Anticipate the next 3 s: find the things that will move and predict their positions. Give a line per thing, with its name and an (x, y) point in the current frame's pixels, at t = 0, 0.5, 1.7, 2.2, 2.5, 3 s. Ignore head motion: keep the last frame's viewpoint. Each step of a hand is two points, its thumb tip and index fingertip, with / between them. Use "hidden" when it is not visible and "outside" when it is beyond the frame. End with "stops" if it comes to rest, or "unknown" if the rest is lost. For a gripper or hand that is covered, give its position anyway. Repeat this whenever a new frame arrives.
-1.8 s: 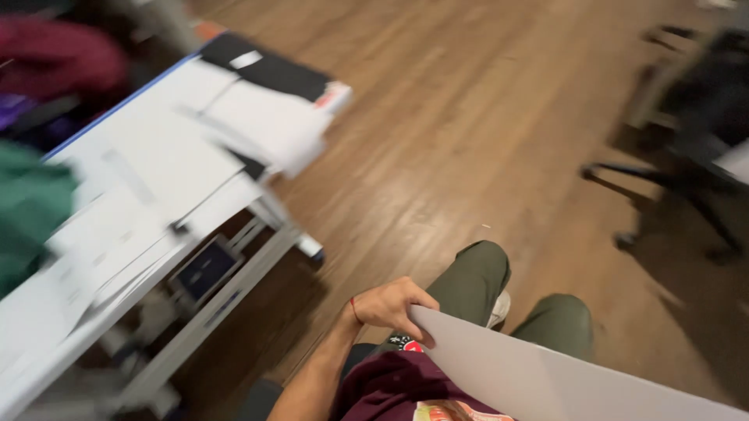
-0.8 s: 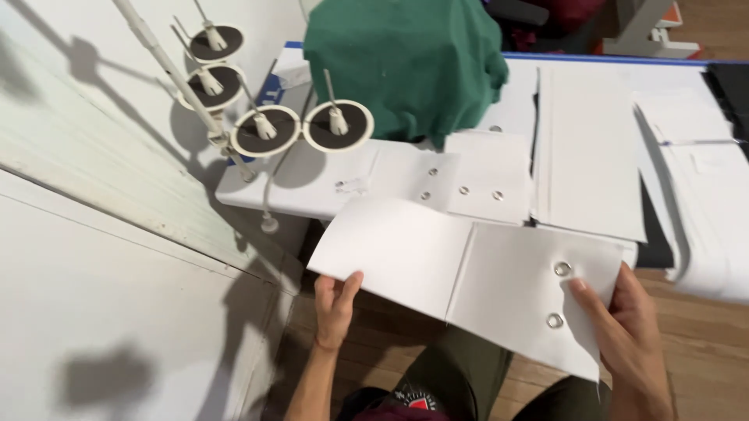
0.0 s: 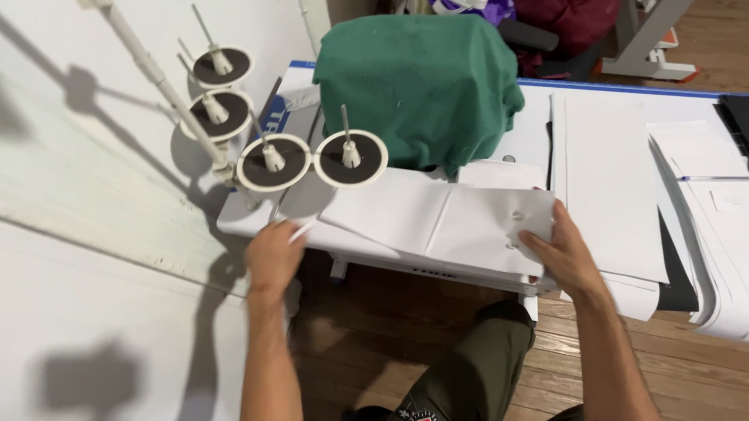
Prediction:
long white seamed fabric panel with two eyelets: (440, 220) (394, 209) (374, 205) (374, 205) hidden hidden
small white paper label: (302, 230) (376, 206) (403, 208) (403, 208) hidden hidden
small white fabric square with two eyelets: (502, 177) (502, 177) (509, 201) (651, 225) outside outside
long plain white fabric strip: (605, 185) (605, 185) (605, 185) outside outside hidden
left hand: (308, 233)/(302, 227) (383, 211)/(374, 193) (501, 243)/(505, 231) (616, 255)/(649, 239) outside unknown
right hand: (520, 230)/(535, 192) (465, 208)/(504, 171) (647, 264)/(641, 257) outside outside unknown

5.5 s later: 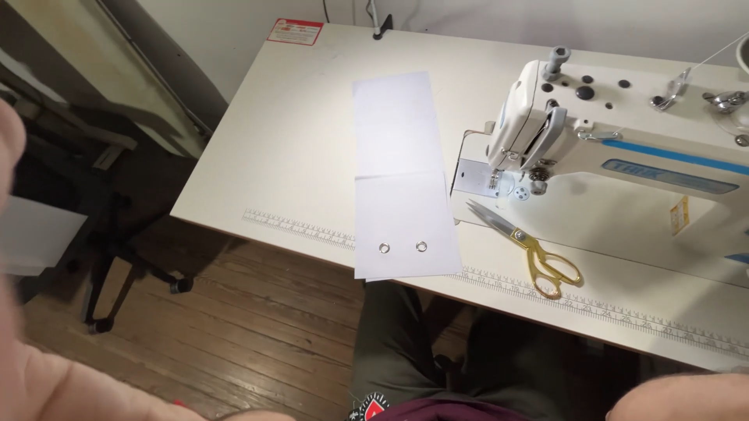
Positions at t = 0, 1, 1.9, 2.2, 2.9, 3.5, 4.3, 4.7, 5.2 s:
small white fabric square with two eyelets: (405, 226) (405, 226) (405, 226) (405, 226) (415, 250) (416, 249) (425, 263) (432, 264) (436, 248)
long plain white fabric strip: (398, 158) (398, 158) (398, 158) (398, 158) (401, 174) (399, 173) (413, 175) (418, 183) (443, 178)

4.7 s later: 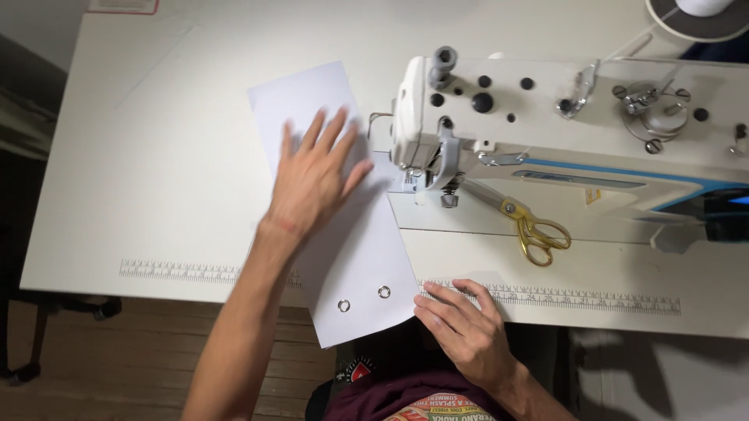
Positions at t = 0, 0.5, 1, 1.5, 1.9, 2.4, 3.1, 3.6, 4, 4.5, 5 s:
small white fabric square with two eyelets: (358, 274) (360, 255) (359, 245) (357, 240) stops
long plain white fabric strip: (326, 181) (354, 170) (362, 160) (359, 157) stops
left hand: (373, 164)/(361, 122) (397, 194)/(394, 144) (398, 181)/(394, 148) (399, 177)/(398, 142) (398, 178)/(400, 139) (399, 176)/(398, 139) (406, 255)/(406, 184) (409, 263)/(409, 184) (406, 265)/(404, 184) stops
right hand: (426, 312)/(416, 311) (412, 314)/(407, 314) (405, 302)/(399, 300) (406, 302)/(396, 296) (406, 303)/(396, 295) (399, 304)/(395, 294) (423, 267)/(425, 258) (467, 190)/(474, 169) (618, 259)/(656, 235) (615, 254)/(662, 237) (626, 251)/(635, 238)

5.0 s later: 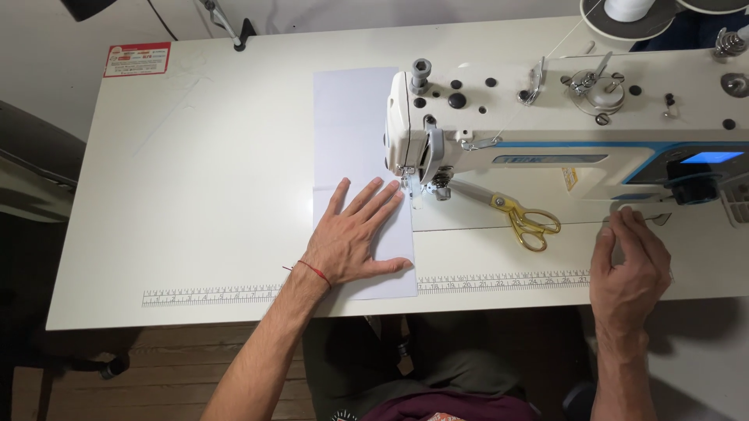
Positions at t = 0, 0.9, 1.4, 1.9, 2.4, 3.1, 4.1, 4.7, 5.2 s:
small white fabric square with two eyelets: (364, 242) (364, 233) (363, 217) (366, 201) (365, 187) (365, 169) (364, 146) (364, 135) (364, 137)
long plain white fabric strip: (357, 168) (357, 160) (357, 146) (360, 132) (358, 121) (359, 100) (359, 83) (360, 73) (360, 70)
left hand: (410, 266)/(401, 191) (408, 259)/(398, 185) (409, 247)/(396, 175) (409, 231)/(392, 165) (412, 219)/(400, 171) (402, 227)/(402, 159) (399, 201)/(398, 133) (397, 187)/(391, 129) (399, 185)/(403, 115)
right hand: (611, 227)/(616, 214) (411, 310)/(408, 285) (411, 292)/(407, 270) (411, 279)/(408, 255) (410, 261)/(406, 243) (412, 243)/(406, 225) (592, 231)/(637, 202) (592, 230)/(641, 203) (602, 230)/(617, 214)

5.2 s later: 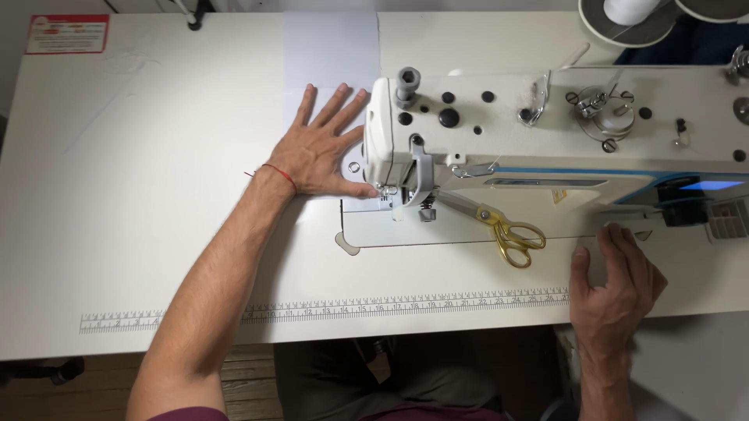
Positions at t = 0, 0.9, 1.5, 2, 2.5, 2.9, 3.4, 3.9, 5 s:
small white fabric square with two eyelets: (337, 149) (328, 171) (320, 327) (254, 326) (241, 311) (237, 305) stops
long plain white fabric strip: (332, 72) (298, 91) (240, 260) (137, 313) (160, 309) stops
gold-handled scissors: (494, 221) (516, 250) (528, 282) (412, 311) (362, 255) (288, 318) (204, 298) (205, 317) (210, 317)
left hand: (376, 196)/(382, 116) (379, 199)/(363, 125) (389, 302)/(333, 241) (274, 271)/(227, 238) (178, 253)/(186, 234) (171, 236)/(177, 235) (133, 227)/(149, 214) (108, 257)/(96, 233) (132, 244)/(138, 210)
right hand: (585, 248)/(601, 232) (539, 291)/(544, 271) (539, 330)/(535, 289) (433, 318)/(413, 328) (377, 264)/(388, 284) (337, 316)/(307, 353) (236, 288)/(213, 338) (221, 314)/(220, 354) (230, 308)/(221, 351)

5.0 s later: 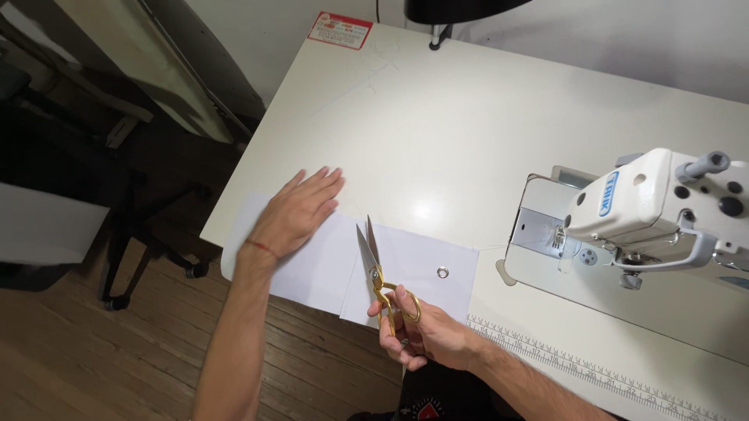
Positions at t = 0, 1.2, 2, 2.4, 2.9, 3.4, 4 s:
gold-handled scissors: (379, 284) (380, 256) (512, 361) (543, 348) (521, 339) (521, 334) (506, 306)
left hand: (334, 203)/(342, 178) (339, 162)/(340, 165) (443, 122)/(432, 121) (457, 309)/(474, 266) (449, 307)/(458, 250) (451, 306)/(451, 262) (450, 306)/(454, 262)
right hand: (396, 285)/(370, 315) (391, 257)/(366, 278) (527, 391)/(497, 392) (566, 385)/(527, 390) (539, 361)/(516, 377) (537, 352)/(519, 372) (515, 325)/(508, 345)

